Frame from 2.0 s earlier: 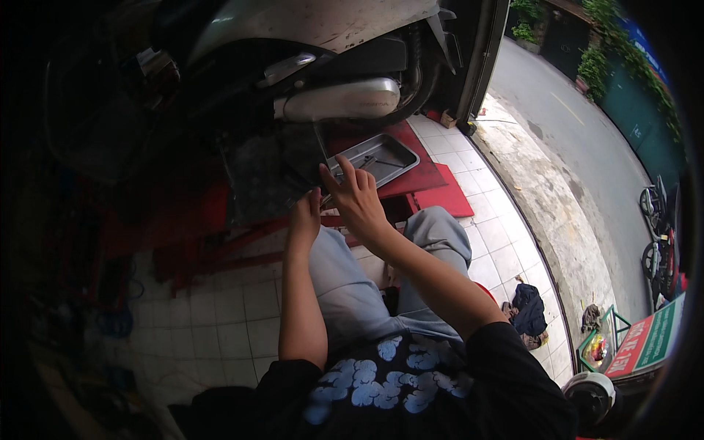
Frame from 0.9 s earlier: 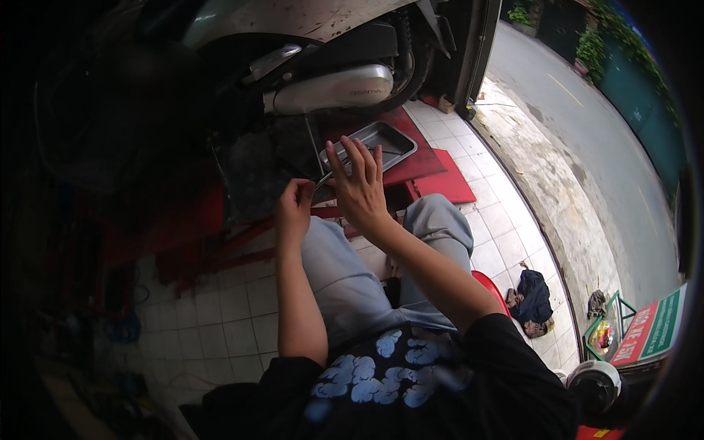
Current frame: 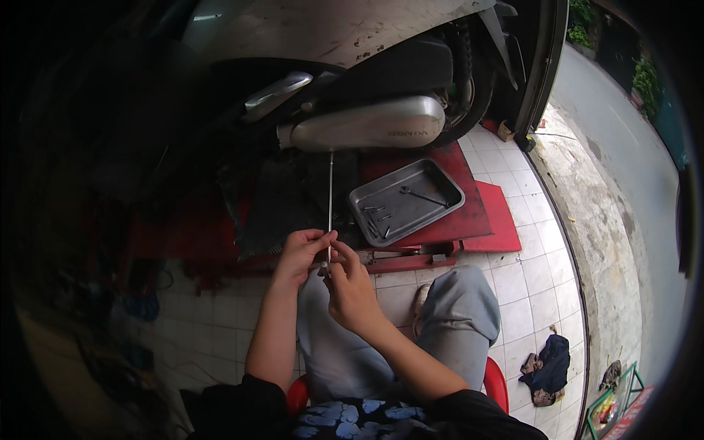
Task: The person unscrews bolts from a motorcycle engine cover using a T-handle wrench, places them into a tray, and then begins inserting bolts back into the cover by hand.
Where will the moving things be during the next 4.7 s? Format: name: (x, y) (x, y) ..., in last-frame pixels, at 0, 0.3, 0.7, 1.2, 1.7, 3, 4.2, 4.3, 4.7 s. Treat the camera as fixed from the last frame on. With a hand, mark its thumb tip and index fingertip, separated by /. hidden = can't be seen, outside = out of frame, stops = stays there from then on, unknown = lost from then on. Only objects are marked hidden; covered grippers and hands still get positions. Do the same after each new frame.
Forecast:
left hand: (332, 231)/(335, 239) (331, 230)/(336, 236) (327, 231)/(336, 236) (332, 230)/(343, 232) (339, 248)/(340, 253) (339, 253)/(340, 249) stops
right hand: (331, 282)/(328, 264) (320, 284)/(335, 252) (368, 251)/(385, 234) (337, 218)/(324, 219) (331, 221)/(330, 220) (330, 226)/(325, 220) (326, 222)/(323, 215) stops

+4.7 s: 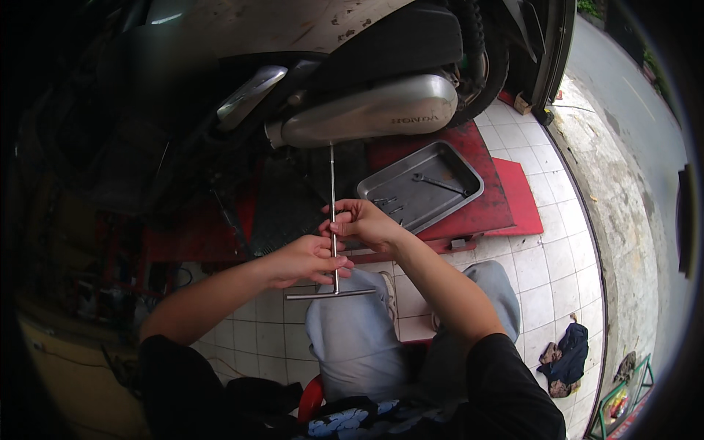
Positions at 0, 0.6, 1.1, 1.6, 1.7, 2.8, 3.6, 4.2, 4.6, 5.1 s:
left hand: (342, 263)/(347, 252) (341, 263)/(345, 251) (338, 262)/(342, 252) (339, 263)/(343, 251) (339, 266)/(341, 253) (336, 259)/(338, 252) (328, 251)/(339, 248) (329, 250)/(342, 242) (331, 252)/(338, 248) (332, 256)/(336, 248)

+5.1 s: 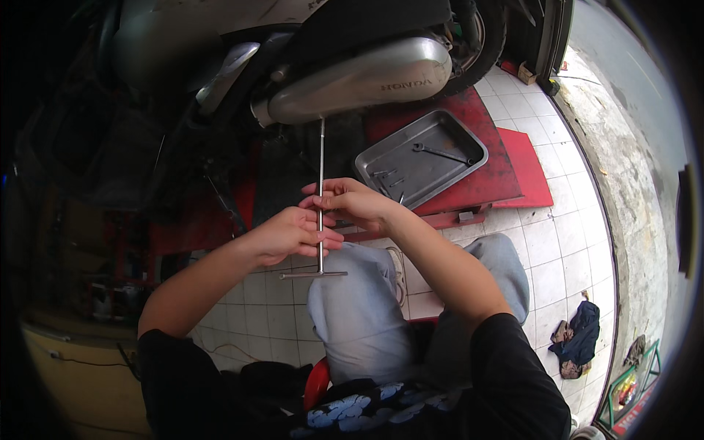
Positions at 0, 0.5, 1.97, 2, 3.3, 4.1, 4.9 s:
steel T-handle wrench: (321, 197) (319, 197) (319, 196) (319, 196) (317, 196) (335, 204) (357, 206)
left hand: (329, 232)/(334, 224) (332, 228)/(337, 226) (327, 233)/(334, 224) (327, 231)/(334, 223) (323, 229)/(326, 224) (313, 174)/(312, 172) (328, 122)/(325, 125)
right hand: (314, 201)/(309, 194) (315, 197)/(313, 189) (314, 195)/(311, 191) (315, 196)/(312, 191) (314, 193)/(312, 189) (330, 207)/(326, 210) (354, 205)/(349, 207)

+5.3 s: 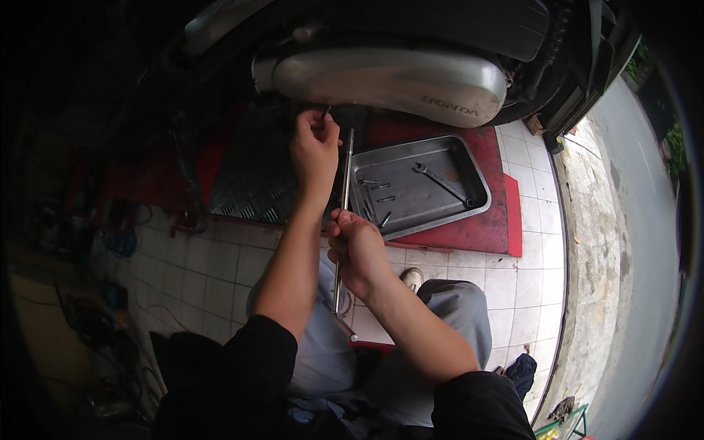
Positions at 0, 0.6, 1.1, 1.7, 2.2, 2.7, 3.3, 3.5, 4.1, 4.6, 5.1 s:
steel T-handle wrench: (343, 218) (350, 214) (373, 203) (379, 207) (407, 204) (390, 209) (383, 207) stops
small steel bolt: (328, 111) (331, 116) (343, 121) hidden hidden hidden hidden hidden hidden hidden hidden
left hand: (330, 116)/(323, 119) (329, 123)/(327, 125) (342, 125)/(338, 126) (366, 185)/(366, 174) (351, 109)/(353, 112) (349, 110)/(348, 112) (346, 108)/(349, 112) (345, 113)/(351, 104) (346, 121)/(351, 113) stops
right hand: (339, 215)/(334, 215) (348, 208)/(341, 208) (372, 193)/(363, 191) (380, 194)/(371, 188) (411, 188)/(401, 182) (393, 192)/(383, 188) (385, 194)/(374, 189) unknown

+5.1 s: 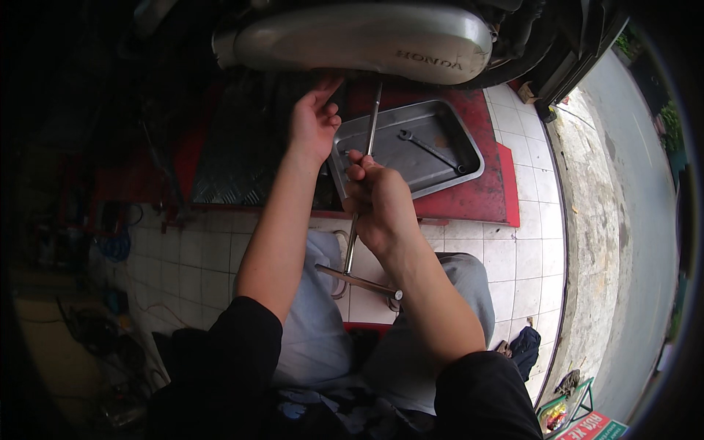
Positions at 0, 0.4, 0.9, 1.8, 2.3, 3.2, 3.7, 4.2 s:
steel T-handle wrench: (364, 176) (362, 176) (357, 178) (356, 178) (398, 167) (388, 165) (387, 164) (380, 165)
small steel bolt: hidden hidden hidden hidden hidden (271, 65) (236, 22) (231, 22)
left hand: (324, 93)/(331, 79) (320, 94)/(323, 84) (310, 87)/(321, 74) (314, 89)/(325, 77) (361, 135)/(360, 124) (267, 79)/(265, 74) (231, 31)/(223, 33) (233, 30)/(222, 34)
right hand: (364, 160)/(351, 155) (363, 161)/(350, 155) (357, 163)/(346, 159) (356, 163)/(346, 159) (399, 150)/(387, 145) (390, 154)/(376, 148) (388, 155)/(374, 152) (382, 157)/(369, 154)

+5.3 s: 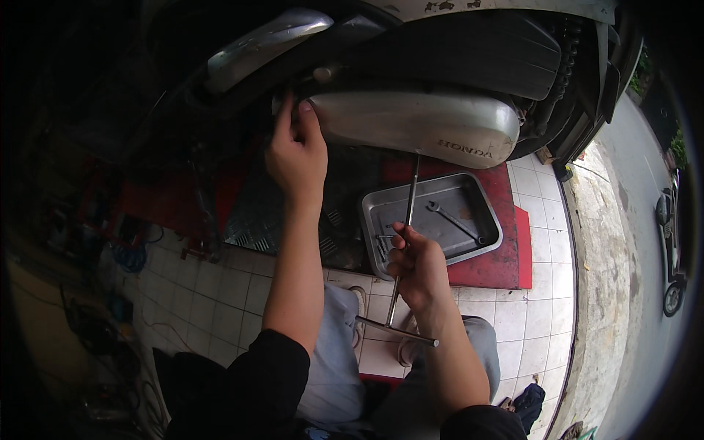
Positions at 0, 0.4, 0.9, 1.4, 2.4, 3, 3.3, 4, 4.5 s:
steel T-handle wrench: (406, 236) (411, 237) (450, 234) (447, 235) (437, 235) (437, 237) (442, 238) (438, 237) (462, 233)
left hand: (305, 105)/(291, 93) (327, 110)/(319, 103) (405, 241)/(401, 228) (403, 240)/(406, 233) (350, 86)/(339, 80) (352, 85)/(338, 82) (360, 84)/(349, 79) (404, 118)/(366, 88) (462, 280)/(434, 278)
right hand: (407, 231)/(397, 226) (416, 224)/(405, 219) (457, 216)/(449, 208) (455, 216)/(446, 209) (443, 222)/(434, 215) (443, 224)/(433, 217) (447, 224)/(437, 217) (446, 222)/(436, 217) (471, 218)/(462, 212)

